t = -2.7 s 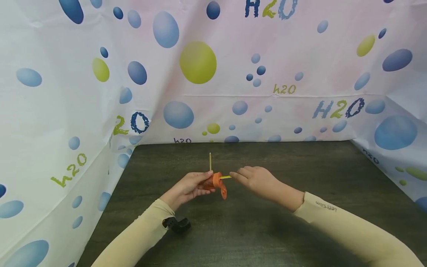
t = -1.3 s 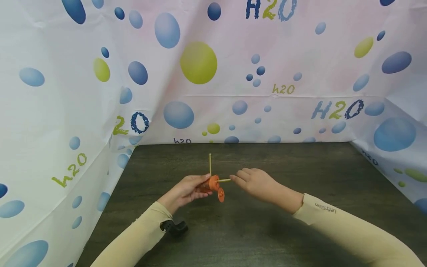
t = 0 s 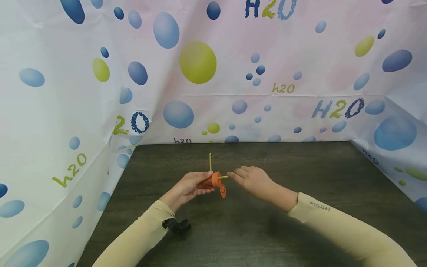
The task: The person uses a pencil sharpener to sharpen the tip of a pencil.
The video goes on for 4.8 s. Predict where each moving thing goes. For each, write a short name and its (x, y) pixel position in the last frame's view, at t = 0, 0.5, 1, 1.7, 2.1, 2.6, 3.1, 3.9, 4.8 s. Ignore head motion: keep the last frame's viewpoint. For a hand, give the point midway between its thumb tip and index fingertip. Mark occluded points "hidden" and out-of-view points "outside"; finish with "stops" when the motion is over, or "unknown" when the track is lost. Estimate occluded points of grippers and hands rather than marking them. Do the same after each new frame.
right hand: (233, 176) (232, 181) (228, 179) (232, 182) (230, 179) (236, 178) (233, 185) (235, 182) (229, 178)

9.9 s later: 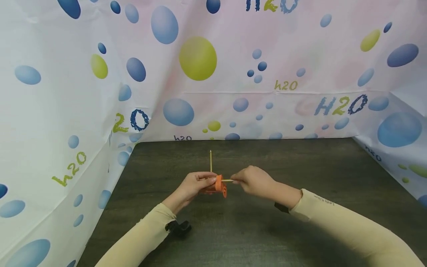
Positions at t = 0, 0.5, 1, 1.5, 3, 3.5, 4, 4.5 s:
orange pencil sharpener with flip lid: (217, 184) (218, 182) (215, 179) (214, 179) (203, 175) (199, 174) stops
yellow and black pencil: (232, 181) (236, 183) (240, 181) (240, 181) (250, 183) (251, 183) (253, 179) (253, 173)
left hand: (216, 178) (217, 178) (213, 174) (211, 173) (200, 170) (197, 169) (195, 168) (194, 167)
right hand: (231, 183) (233, 185) (237, 182) (238, 182) (246, 184) (245, 183) (247, 177) (247, 170)

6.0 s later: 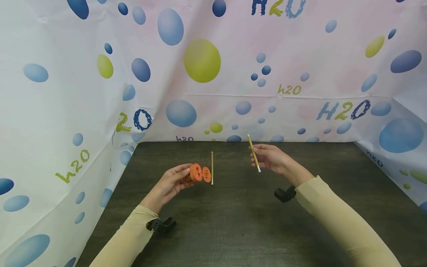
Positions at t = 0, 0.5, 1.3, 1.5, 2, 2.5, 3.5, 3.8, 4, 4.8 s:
yellow and black pencil: (254, 153) (251, 149) (249, 152) (248, 153) (244, 158) (243, 165) (242, 169) stops
right hand: (250, 149) (249, 145) (247, 148) (246, 150) (244, 156) (241, 162) (240, 167) stops

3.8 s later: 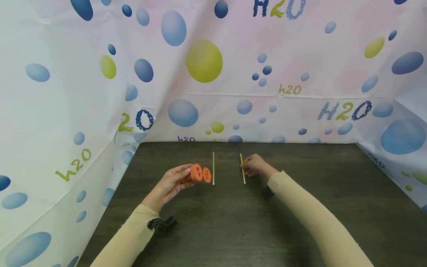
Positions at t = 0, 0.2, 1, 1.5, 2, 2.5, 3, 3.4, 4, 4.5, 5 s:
right hand: (241, 167) (241, 168) (242, 165) (243, 163) (248, 162) (253, 165) (252, 174) (245, 180) (231, 180) (225, 178) (223, 174)

